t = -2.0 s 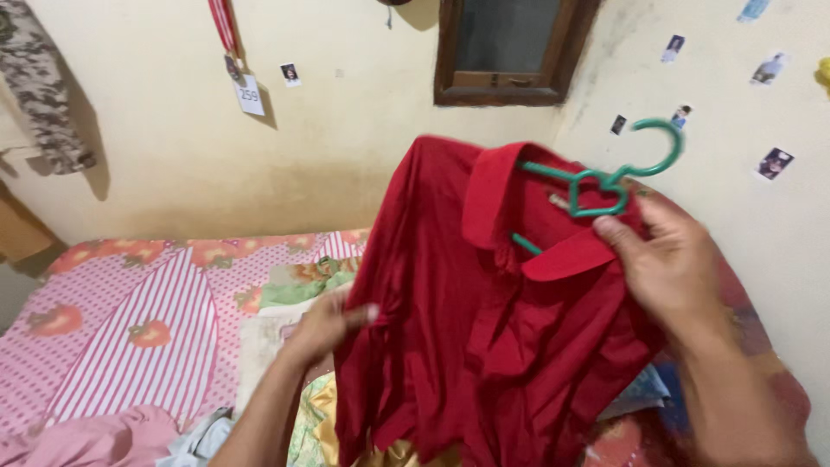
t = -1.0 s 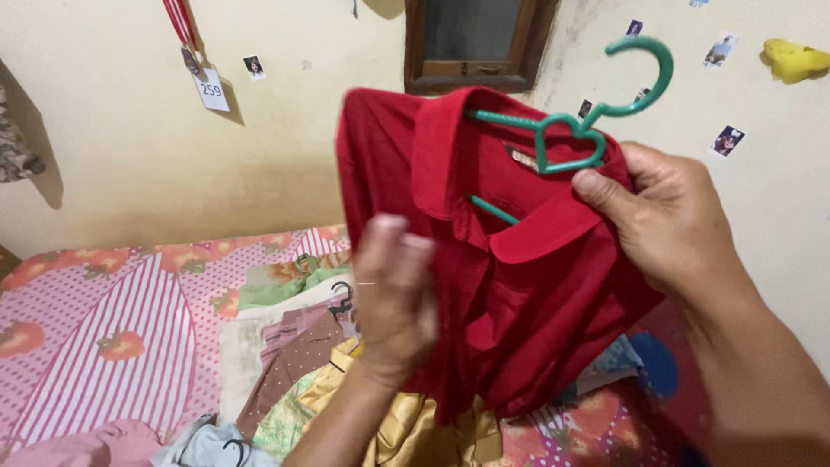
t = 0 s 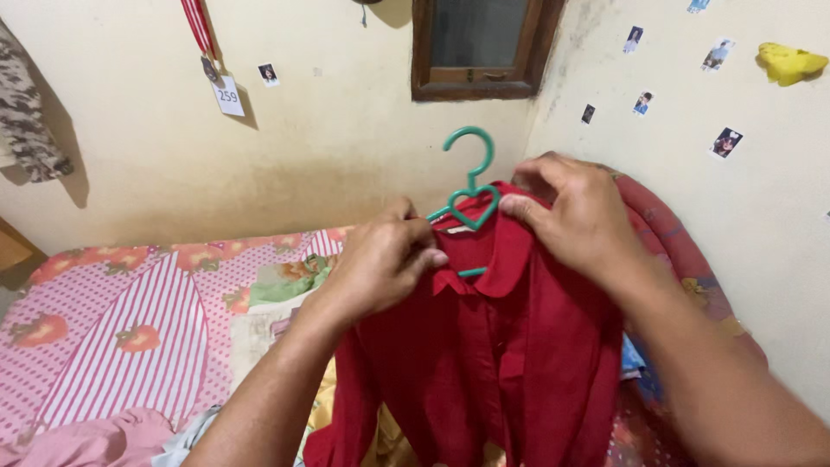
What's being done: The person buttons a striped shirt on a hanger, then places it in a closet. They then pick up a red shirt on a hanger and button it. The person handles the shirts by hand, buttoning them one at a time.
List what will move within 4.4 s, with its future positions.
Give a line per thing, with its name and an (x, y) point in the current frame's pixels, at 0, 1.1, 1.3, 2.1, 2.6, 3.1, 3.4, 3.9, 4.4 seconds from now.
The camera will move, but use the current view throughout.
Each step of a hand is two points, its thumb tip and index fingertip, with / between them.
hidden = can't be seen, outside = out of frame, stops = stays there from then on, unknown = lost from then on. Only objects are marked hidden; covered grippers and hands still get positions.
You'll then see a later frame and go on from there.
red shirt on green hanger: (482, 337) (422, 348) (423, 360) (423, 366) (422, 368) (415, 374) (414, 353) (424, 350) (445, 395)
left hand: (445, 260)/(429, 252) (419, 302)/(423, 289) (428, 313)/(410, 287) (424, 306)/(419, 300) (423, 304)/(408, 302) (429, 281)/(401, 303) (400, 263)/(386, 258) (404, 262)/(387, 230) (364, 281)/(339, 283)
right hand: (506, 201)/(512, 178) (451, 297)/(436, 281) (450, 299)/(445, 284) (440, 295)/(443, 285) (452, 308)/(448, 302) (427, 327)/(432, 291) (463, 335)/(456, 323) (511, 252)/(502, 224) (484, 280)/(479, 244)

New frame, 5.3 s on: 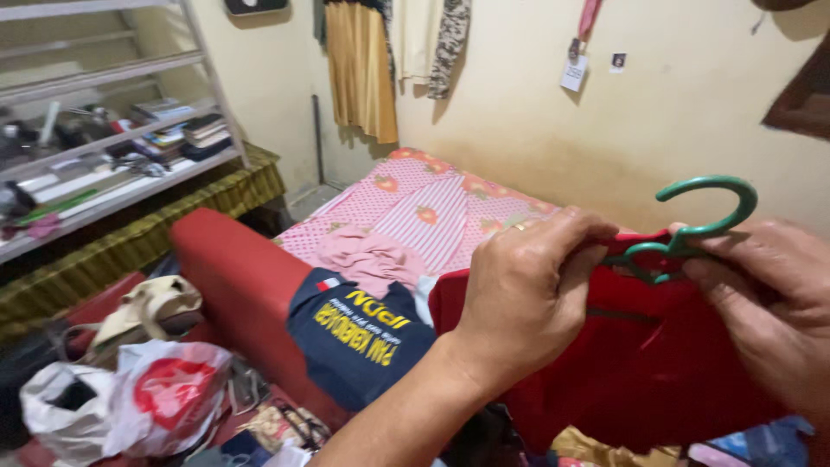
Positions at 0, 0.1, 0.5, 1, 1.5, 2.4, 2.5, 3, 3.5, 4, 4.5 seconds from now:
red shirt on green hanger: (629, 350) (609, 382) outside outside outside hidden hidden hidden hidden hidden hidden
left hand: (600, 246)/(609, 232) (583, 252)/(583, 228) (524, 289)/(501, 290) (618, 434)/(628, 406) outside unknown
right hand: (687, 258)/(680, 223) (674, 266)/(666, 235) (652, 321)/(650, 283) outside/(679, 412) outside unknown

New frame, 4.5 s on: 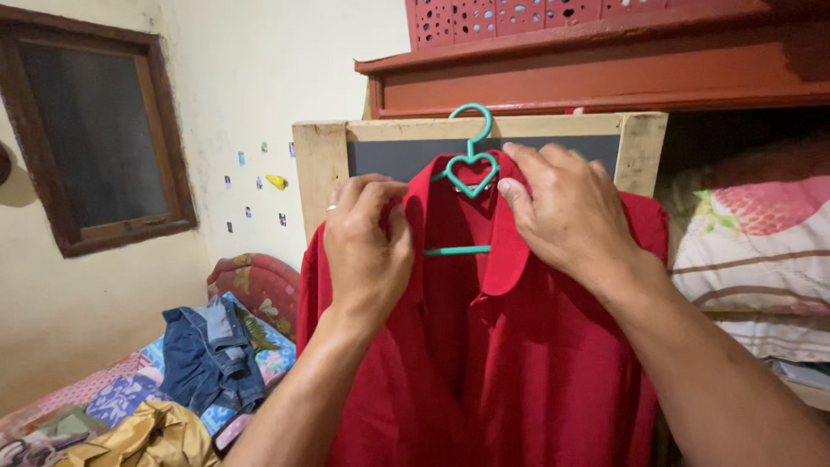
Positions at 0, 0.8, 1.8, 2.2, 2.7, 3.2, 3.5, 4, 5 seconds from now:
left hand: (395, 207)/(400, 190) (447, 390)/(426, 376) (431, 388)/(428, 386) (420, 393)/(426, 377) (431, 386)/(440, 379) (447, 388)/(451, 384) (440, 389)/(450, 383) (443, 380)/(445, 378) (445, 375)/(439, 368)
right hand: (505, 183)/(508, 148) (468, 410)/(475, 389) (464, 394)/(462, 376) (462, 377)/(466, 357) (458, 386)/(461, 374) (464, 384)/(465, 376) (466, 380)/(466, 371) (454, 381)/(460, 366) (454, 362)/(463, 360)

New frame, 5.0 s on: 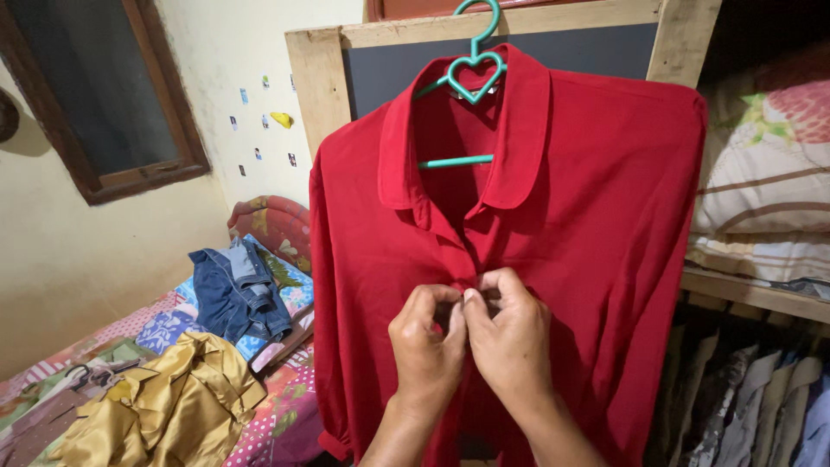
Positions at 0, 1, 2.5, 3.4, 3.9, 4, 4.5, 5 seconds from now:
red shirt on green hanger: (490, 272) (492, 267) (485, 280) (484, 284) (486, 293) (486, 292) (481, 291) (489, 288)
left hand: (460, 300)/(454, 294) (461, 294)/(461, 288) (427, 262)/(424, 255) (445, 253)/(435, 255) (452, 246)/(448, 256) (451, 245)/(451, 250) (449, 238)/(447, 254) (443, 235)/(449, 246)
right hand: (470, 288)/(479, 286) (473, 287)/(480, 287) (489, 232)/(470, 194) (460, 220)/(453, 208) stops

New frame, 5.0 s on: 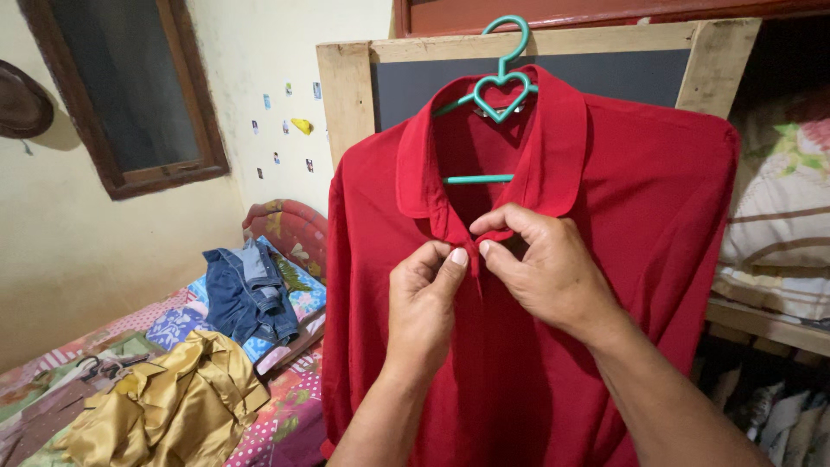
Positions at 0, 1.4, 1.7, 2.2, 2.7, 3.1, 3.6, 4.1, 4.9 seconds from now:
red shirt on green hanger: (506, 309) (529, 299) (529, 301) (523, 303) (522, 304) (518, 299) (519, 305) (514, 308) (516, 312)
left hand: (462, 252)/(467, 264) (477, 253)/(468, 256) (480, 254)/(480, 254) (468, 253)/(465, 254) (468, 260)/(471, 256) (474, 258)/(475, 255) (475, 252)/(473, 253) (476, 243)/(480, 243) (480, 250)/(480, 239)
right hand: (484, 243)/(474, 229) (496, 238)/(491, 216) (499, 238)/(492, 218) (491, 246)/(483, 224) (494, 243)/(488, 225) (501, 243)/(490, 224) (507, 237)/(488, 218) (500, 237)/(487, 216) (507, 242)/(487, 211)

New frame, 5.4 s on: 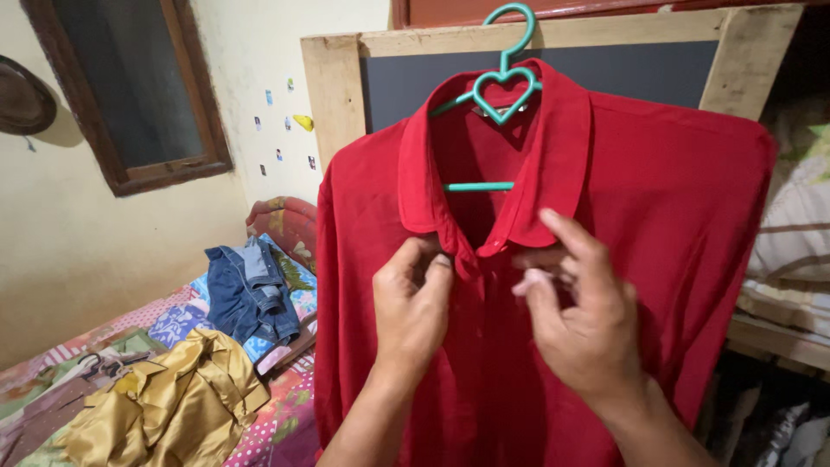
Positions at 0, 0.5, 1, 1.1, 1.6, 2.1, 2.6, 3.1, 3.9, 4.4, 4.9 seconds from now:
left hand: (444, 251)/(452, 256) (459, 242)/(457, 245) (457, 237)/(452, 231) (462, 239)/(455, 229) (444, 226)/(452, 232) (454, 224)/(452, 227) (450, 206)/(460, 214) (467, 214)/(475, 221) (478, 215)/(486, 212) (476, 216)/(482, 217) (481, 218)/(480, 201)
right hand: (531, 269)/(549, 210) (495, 237)/(486, 224) (481, 227)/(480, 212) (483, 224)/(479, 211) (482, 222)/(483, 211) (483, 231)/(482, 217) (484, 229)/(479, 216) (484, 204)/(486, 197) (496, 203)/(489, 195) stops

